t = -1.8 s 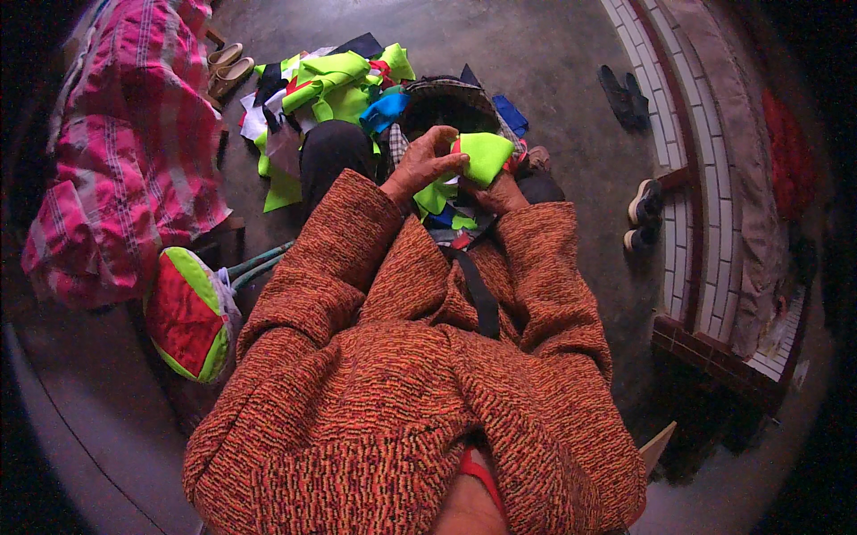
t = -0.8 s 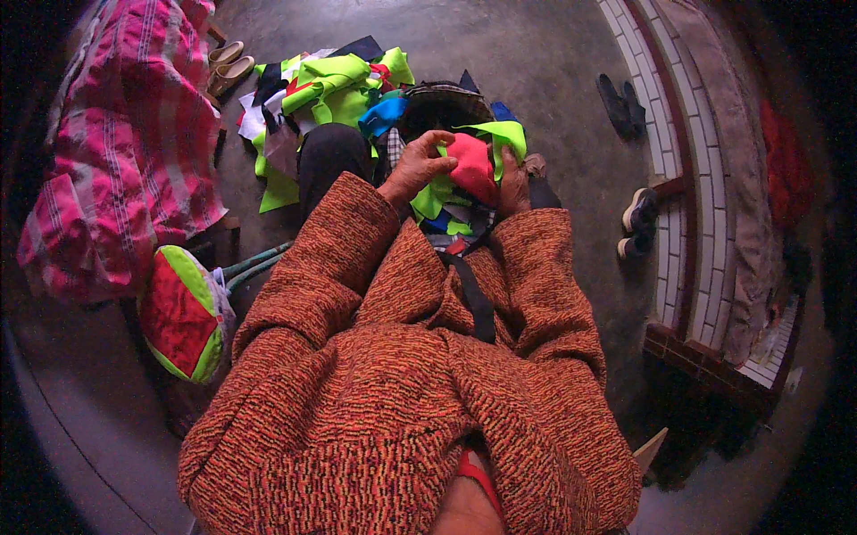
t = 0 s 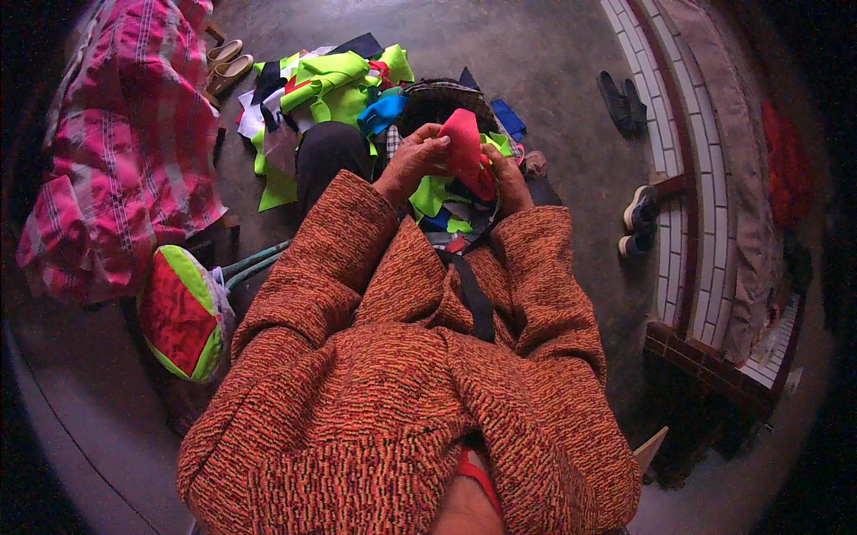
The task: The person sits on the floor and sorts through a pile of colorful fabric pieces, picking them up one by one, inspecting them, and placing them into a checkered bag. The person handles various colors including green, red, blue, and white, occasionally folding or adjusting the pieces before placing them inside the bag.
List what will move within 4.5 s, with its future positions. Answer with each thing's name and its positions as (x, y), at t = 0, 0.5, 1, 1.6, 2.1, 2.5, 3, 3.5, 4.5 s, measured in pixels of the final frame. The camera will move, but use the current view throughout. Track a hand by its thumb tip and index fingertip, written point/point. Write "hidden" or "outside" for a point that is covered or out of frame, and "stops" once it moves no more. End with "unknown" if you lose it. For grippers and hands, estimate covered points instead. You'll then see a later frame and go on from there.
small neon green fabric scrap: (497, 143) (474, 144) (452, 146) (450, 147) (472, 146) (514, 156) (469, 133) hidden hidden
red fabric scrap: (466, 151) (471, 159) (494, 156) (481, 182) (484, 177) (487, 173) (492, 172) (490, 173) (485, 142)
narrow red fabric scrap: hidden hidden hidden hidden (437, 133) (413, 127) (435, 136) hidden hidden
left hand: (447, 137)/(451, 133) (450, 147)/(455, 147) (436, 133)/(444, 125) (433, 133)/(441, 121) (423, 130)/(432, 116) (405, 125)/(402, 108) (429, 142)/(419, 112) (354, 79)/(363, 73) (336, 81)/(341, 78)
right hand: (488, 148)/(473, 151) (472, 154)/(465, 148) (527, 137)/(505, 132) (475, 153)/(468, 146) (502, 140)/(490, 146) (533, 142)/(524, 142) (528, 142)/(528, 133) (491, 180)/(493, 152) (501, 169)/(505, 136)

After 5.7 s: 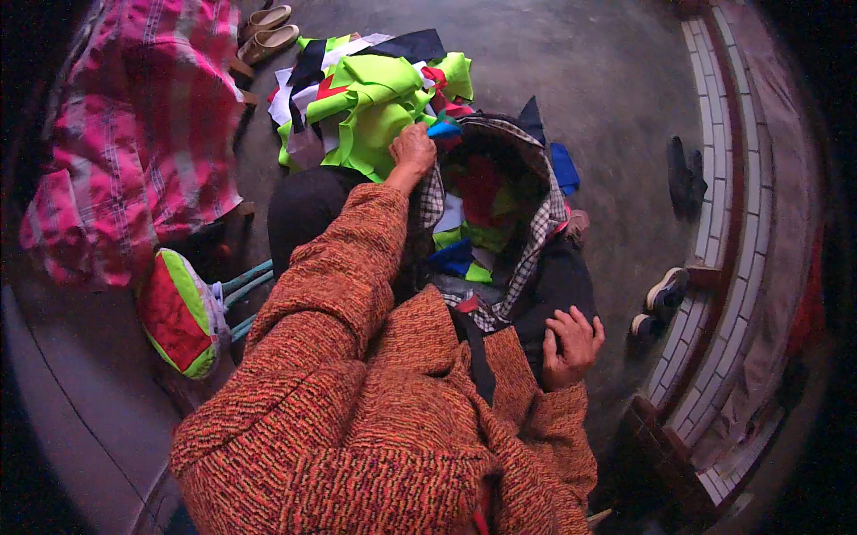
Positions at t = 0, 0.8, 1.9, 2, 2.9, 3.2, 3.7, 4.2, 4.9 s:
bright blue fabric piece: (443, 130) (455, 196) (467, 227) (468, 230) (482, 239) (492, 247) (502, 246) (499, 236) (498, 237)
dark green fabric piece: hidden (481, 243) (504, 273) (513, 269) hidden hidden hidden hidden hidden
left hand: (429, 138)/(425, 131) (458, 231)/(464, 234) (468, 246)/(488, 199) (470, 249)/(492, 200) (478, 275)/(509, 227) (476, 269)/(506, 226) (490, 245)/(497, 230) (474, 202)/(481, 206) (491, 227)/(505, 236)
right hand: (553, 332)/(554, 322) (518, 303)/(531, 283) (522, 273)/(561, 239) (525, 274)/(563, 239) (494, 276)/(500, 260) (533, 263)/(523, 258) (549, 265)/(534, 262) (558, 263)/(539, 255) (463, 280)/(516, 228)

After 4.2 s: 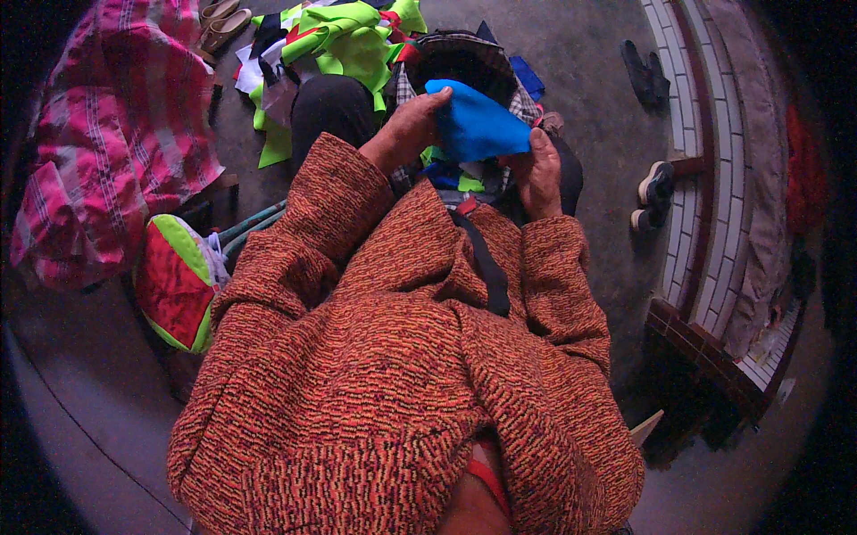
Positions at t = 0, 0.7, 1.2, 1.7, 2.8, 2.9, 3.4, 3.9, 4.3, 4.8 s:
bright blue fabric piece: (479, 123) (478, 124) (491, 132) (493, 128) (484, 127) (483, 126) (473, 127) (456, 114) hidden hidden
bunch of neon green and red fabric: (331, 28) (331, 28) (331, 28) (331, 28) (331, 28) (331, 28) (331, 28) (331, 28) (331, 28) (314, 24)
left hand: (449, 90)/(457, 102) (469, 109)/(485, 125) (465, 100)/(469, 99) (464, 116)/(465, 122) (444, 106)/(445, 112) (443, 104)/(443, 108) (439, 101)/(437, 99) (431, 112)/(417, 93) (416, 95)/(402, 74) (305, 34)/(279, 21)
right hand: (540, 130)/(521, 129) (454, 163)/(493, 112) (518, 128)/(497, 115) (526, 124)/(524, 115) (505, 138)/(526, 104) (502, 138)/(529, 104) (502, 137)/(542, 104) (504, 143)/(523, 109) (539, 170)/(551, 141) (538, 193)/(546, 169)

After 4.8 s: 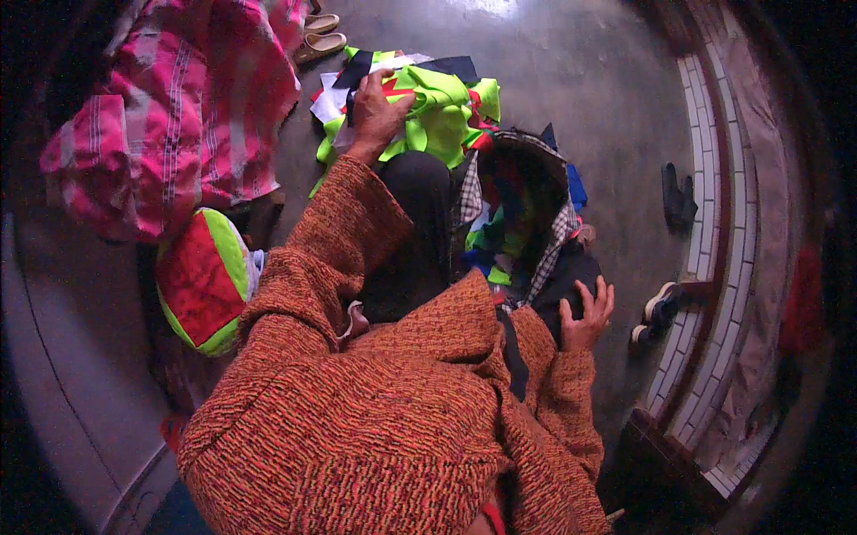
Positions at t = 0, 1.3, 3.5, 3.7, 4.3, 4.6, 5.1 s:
bunch of neon green and red fabric: (423, 92) (469, 38) (544, 238) (542, 236) (534, 235) (532, 229) (541, 226)
left hand: (414, 99)/(394, 75) (426, 44)/(435, 40) (529, 216)/(536, 212) (533, 214)/(542, 214) (531, 236)/(540, 219) (524, 221)/(528, 205) (515, 209)/(517, 189)
right hand: (566, 304)/(579, 285) (560, 298)/(572, 283) (556, 252)/(555, 236) (552, 251)/(550, 234) (546, 246)/(543, 232) (555, 243)/(551, 237) (587, 250)/(582, 230)

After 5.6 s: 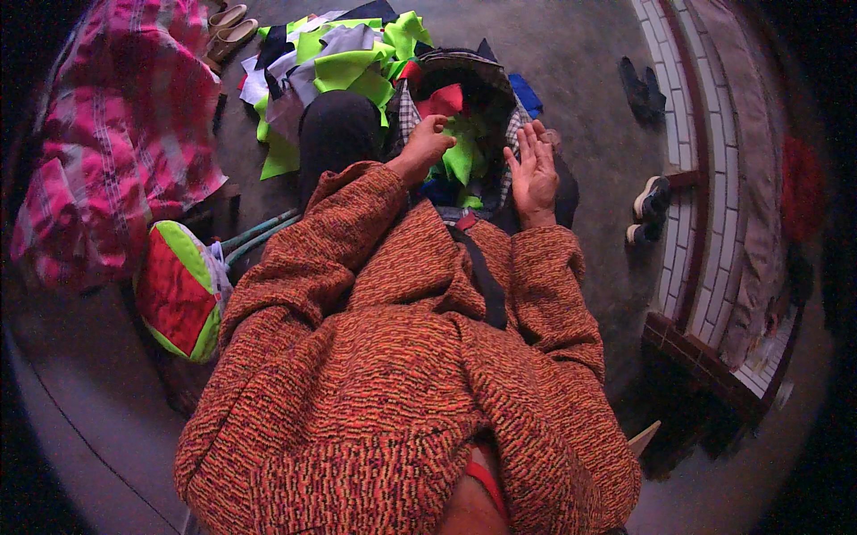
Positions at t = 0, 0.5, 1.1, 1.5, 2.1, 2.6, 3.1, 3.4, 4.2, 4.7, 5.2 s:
long gray fabric strip: (347, 40) (347, 40) (347, 40) (341, 46) outside (438, 124) (493, 162) (484, 164) (474, 144) (503, 145) (520, 149)
left hand: (456, 140)/(447, 121) (459, 128)/(459, 116) (327, 79)/(296, 70) (312, 75)/(301, 72) (371, 18)/(363, 15) (479, 174)/(479, 165) (462, 165)/(472, 132) (454, 178)/(461, 161) (478, 157)/(473, 159) (464, 168)/(469, 158) (452, 185)/(447, 173)
right hand: (541, 141)/(536, 123) (527, 142)/(516, 133) (510, 148)/(498, 147) (497, 145)/(485, 147) (515, 139)/(485, 124) (489, 150)/(489, 129) (526, 138)/(522, 115) (528, 142)/(525, 117) (465, 170)/(470, 144) (540, 153)/(532, 136) (589, 147)/(574, 130)

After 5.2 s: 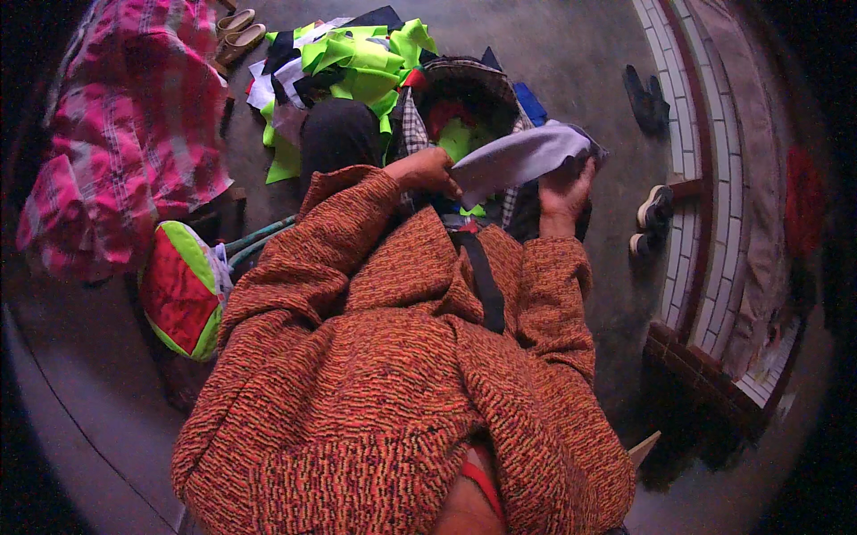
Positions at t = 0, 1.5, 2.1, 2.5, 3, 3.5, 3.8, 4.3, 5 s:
long gray fabric strip: (522, 158) (483, 151) (452, 153) (452, 153) (452, 153) (452, 153) hidden hidden hidden
long wide neon green fabric piece: (337, 52) (337, 52) (337, 52) (351, 57) (344, 51) (368, 33) (464, 133) (479, 175) (448, 118)
left hand: (454, 192)/(450, 181) (454, 134)/(452, 123) (384, 57)/(381, 43) (337, 88)/(340, 63) (324, 67)/(317, 67) (334, 50)/(340, 25) (433, 116)/(441, 113) (463, 123)/(483, 144) (408, 87)/(410, 76)
right hand: (591, 155)/(576, 139) (497, 163)/(507, 138) (476, 178)/(477, 167) (465, 186)/(466, 173) (465, 182)/(464, 169) (470, 153)/(458, 137) (490, 150)/(474, 129) (493, 156)/(483, 145) (494, 152)/(485, 152)

